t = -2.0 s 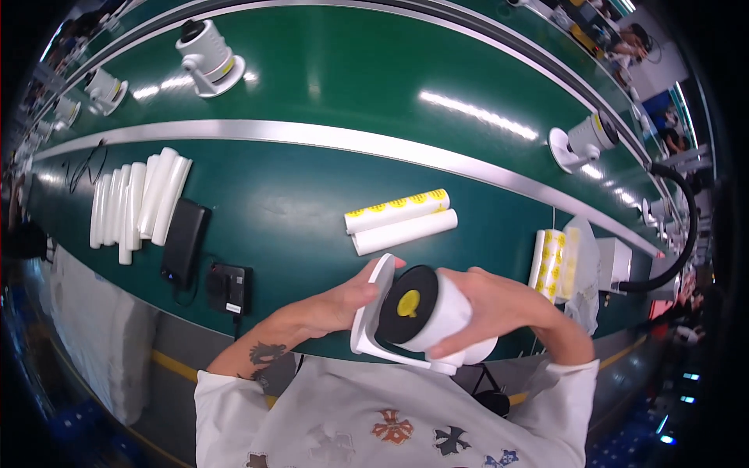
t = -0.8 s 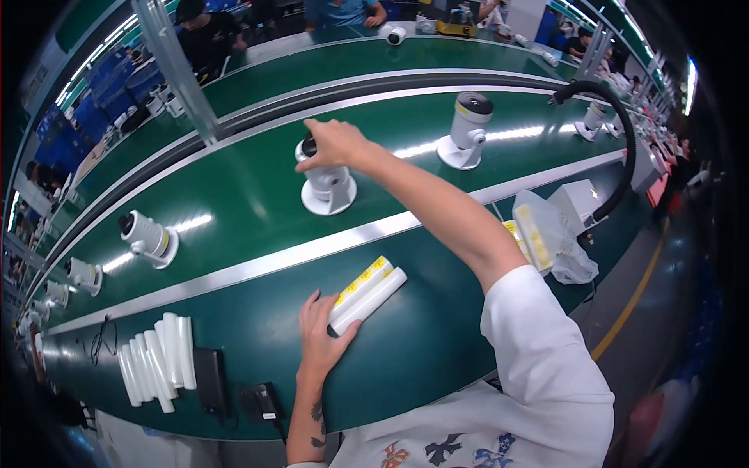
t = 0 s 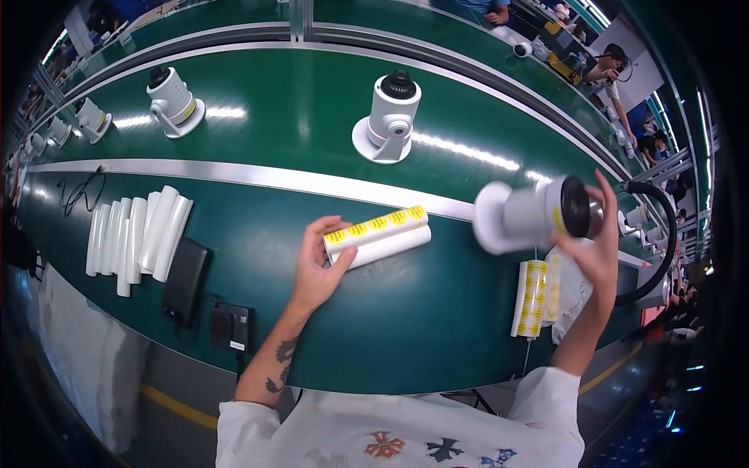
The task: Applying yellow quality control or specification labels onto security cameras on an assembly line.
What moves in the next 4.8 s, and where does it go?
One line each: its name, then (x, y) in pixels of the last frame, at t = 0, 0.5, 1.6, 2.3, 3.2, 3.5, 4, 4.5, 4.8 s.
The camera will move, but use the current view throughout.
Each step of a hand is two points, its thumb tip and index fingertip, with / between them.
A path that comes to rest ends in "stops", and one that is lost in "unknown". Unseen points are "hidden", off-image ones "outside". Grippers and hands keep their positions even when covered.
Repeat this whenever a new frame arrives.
white security camera: (532, 216) (415, 332) (425, 321) (414, 322) (415, 324) (413, 325) stops
curled sheet of yellow labels: (378, 235) (412, 233) (385, 256) (370, 257) stops
left hand: (355, 250)/(341, 219) (368, 226)/(367, 215) (360, 241)/(349, 229) (402, 378)/(410, 348) (413, 380)/(425, 354) (424, 372)/(437, 345) (425, 376)/(432, 346) (413, 375)/(416, 348) (418, 386)/(428, 352)
right hand: (553, 239)/(596, 173) (433, 383)/(424, 326) (504, 302)/(516, 296) (456, 334)/(461, 330) (451, 333)/(454, 314) (455, 306)/(457, 269) (448, 313)/(444, 280) (446, 329)/(446, 276) (451, 378)/(421, 288)

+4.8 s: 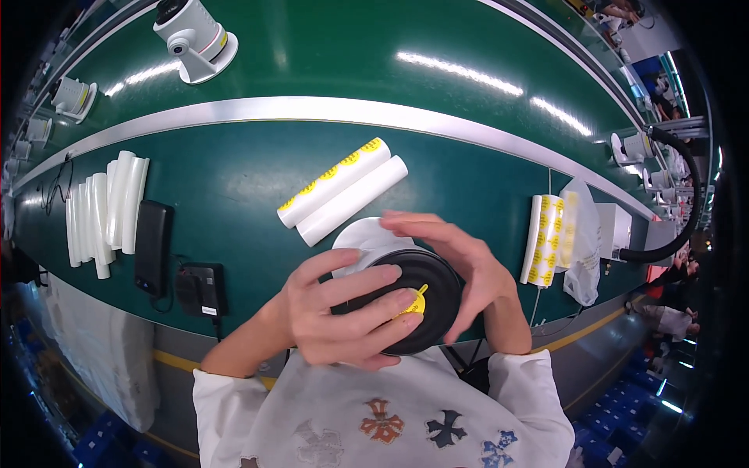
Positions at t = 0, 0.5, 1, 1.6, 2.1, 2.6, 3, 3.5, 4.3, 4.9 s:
white security camera: (394, 284) (419, 278) (435, 306) (421, 288) (432, 241) (460, 48) (466, 38) stops
curled sheet of yellow labels: (342, 190) (342, 190) (342, 190) (342, 190) (342, 190) (342, 190) (342, 190) (350, 188) (377, 184) (374, 182)
left hand: (400, 357)/(412, 317) (312, 301)/(308, 201) (312, 266)/(393, 229) (371, 222)/(397, 239) (335, 195)/(403, 204) outside outside (362, 202)/(338, 148) (346, 160)/(357, 153) (355, 162)/(357, 142)
right hand: (441, 346)/(404, 233) (444, 294)/(428, 234) (439, 368)/(459, 264) (421, 337)/(458, 266) (479, 294)/(464, 190) (444, 25)/outside (453, 23)/(503, 5) (392, 141)/(390, 145) (419, 137)/(410, 127) (421, 152)/(413, 143)

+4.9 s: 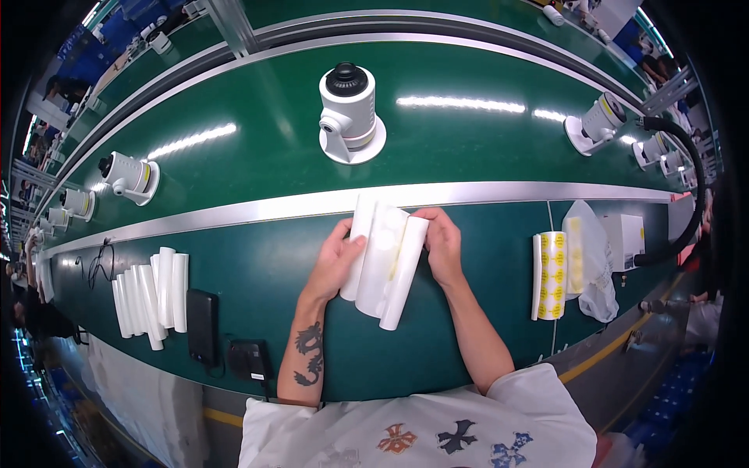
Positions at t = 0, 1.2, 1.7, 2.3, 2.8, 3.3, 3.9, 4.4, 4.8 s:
curled sheet of yellow labels: (383, 259) (415, 236) (368, 259) (371, 287) (364, 288) (382, 270) (385, 271) (371, 271) (372, 275)
left hand: (366, 242)/(366, 223) (355, 283)/(342, 234) (359, 269)/(358, 238) (390, 304)/(369, 265) (374, 312)/(351, 247) (388, 298)/(378, 256) (385, 300)/(378, 264) (383, 295)/(370, 258) (368, 289)/(362, 256)
right hand: (421, 223)/(413, 216) (468, 279)/(466, 249) (416, 308)/(407, 277) (410, 296)/(426, 278) (410, 308)/(411, 295) (403, 306)/(403, 272) (405, 307)/(421, 259) (400, 309)/(406, 263) (406, 305)/(415, 270)

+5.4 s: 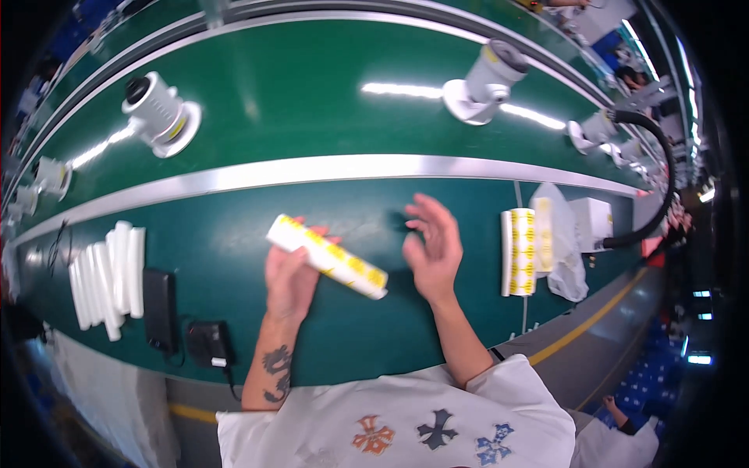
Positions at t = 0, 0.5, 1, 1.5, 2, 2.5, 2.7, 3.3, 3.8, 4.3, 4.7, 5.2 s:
white security camera: (486, 82) (477, 75) (447, 202) (379, 329) (379, 334) (379, 334) (379, 334) (379, 334) (382, 334) (383, 334) (380, 335) (376, 335)
curled sheet of yellow labels: (328, 256) (315, 252) (295, 245) (343, 224) (352, 229) (350, 233) (336, 235) (301, 268) (292, 270) stops
left hand: (302, 249)/(302, 218) (289, 231)/(303, 204) (269, 221)/(286, 203) (347, 224)/(352, 186) (379, 246)/(370, 211) (369, 231)/(358, 195) (343, 213)/(318, 188) (299, 260)/(246, 231) (356, 370)/(355, 355) (388, 389)/(403, 373) (389, 386)/(399, 367) (394, 388)/(406, 363)
right hand: (402, 239)/(425, 205) (465, 83)/(487, 90) (465, 220)/(474, 203) (418, 329)/(399, 297) (391, 250)/(392, 232) (391, 247)/(398, 238) (424, 262)/(435, 257) (414, 367)/(429, 358) (423, 348)/(439, 346) (422, 348)/(437, 346) (420, 348)/(435, 346) (431, 317)/(446, 303)

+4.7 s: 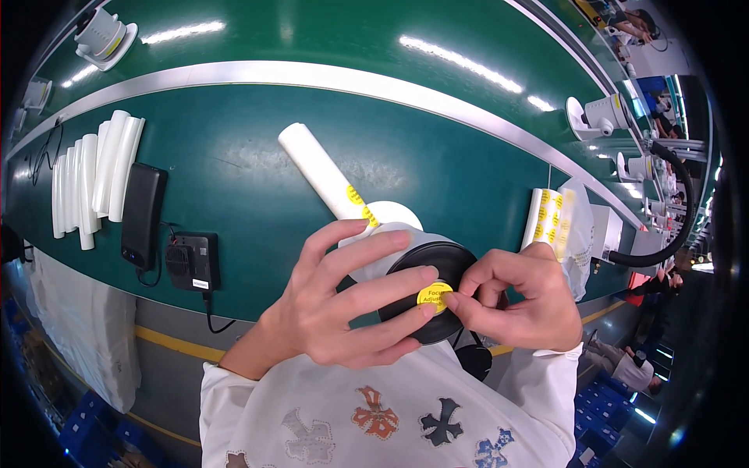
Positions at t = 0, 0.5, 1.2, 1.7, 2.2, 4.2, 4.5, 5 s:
white security camera: (412, 275) (411, 274) (408, 271) (464, 260) (481, 325) outside stops
white security camera: (597, 116) (597, 116) (597, 116) (597, 116) (597, 116) (565, 85) (488, 243) (433, 294)
curled sheet of yellow labels: (325, 175) (325, 175) (325, 175) (325, 175) (325, 175) (338, 159) (365, 155) (423, 195)
left hand: (409, 337)/(429, 316) (413, 340)/(435, 314) (414, 326)/(407, 296) (346, 310)/(340, 171) (334, 245)/(408, 192) (298, 191)/(270, 144) (320, 189)/(311, 154) (375, 209)/(393, 192)
right hand: (455, 299)/(472, 300) (474, 267)/(494, 255) (429, 298)/(420, 226) (513, 287)/(500, 212) (493, 397)/(535, 217) (594, 95)/(622, 55) (525, 303)/(554, 202) (464, 351)/(468, 298)

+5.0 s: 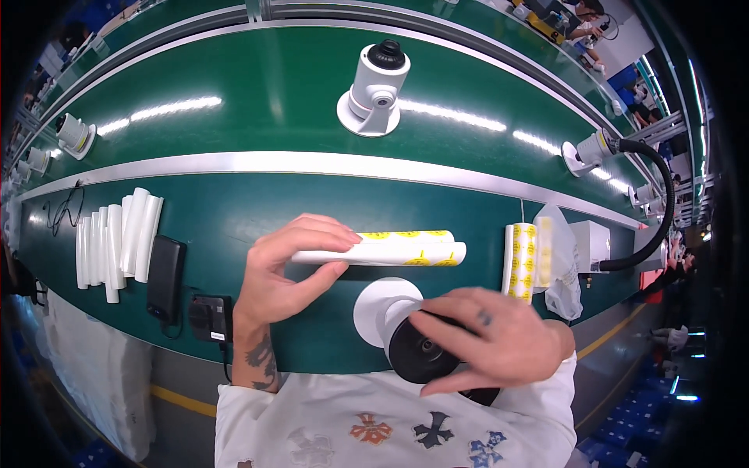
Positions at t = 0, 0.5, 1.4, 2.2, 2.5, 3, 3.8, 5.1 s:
curled sheet of yellow labels: (377, 248) (391, 271) (323, 246) stops
left hand: (340, 264)/(347, 248) (370, 278)/(376, 256) (315, 280)/(299, 240) (386, 378)/(403, 363) (390, 380)/(407, 362) (403, 380)/(417, 359) (411, 373)/(409, 347) (376, 316)/(380, 259)
right hand: (435, 373)/(419, 322) (458, 279)/(459, 265) (444, 360)/(453, 354) (445, 344)/(457, 342) (445, 345)/(456, 342) (451, 331)/(460, 311) (443, 369)/(419, 294) (395, 351)/(412, 320)

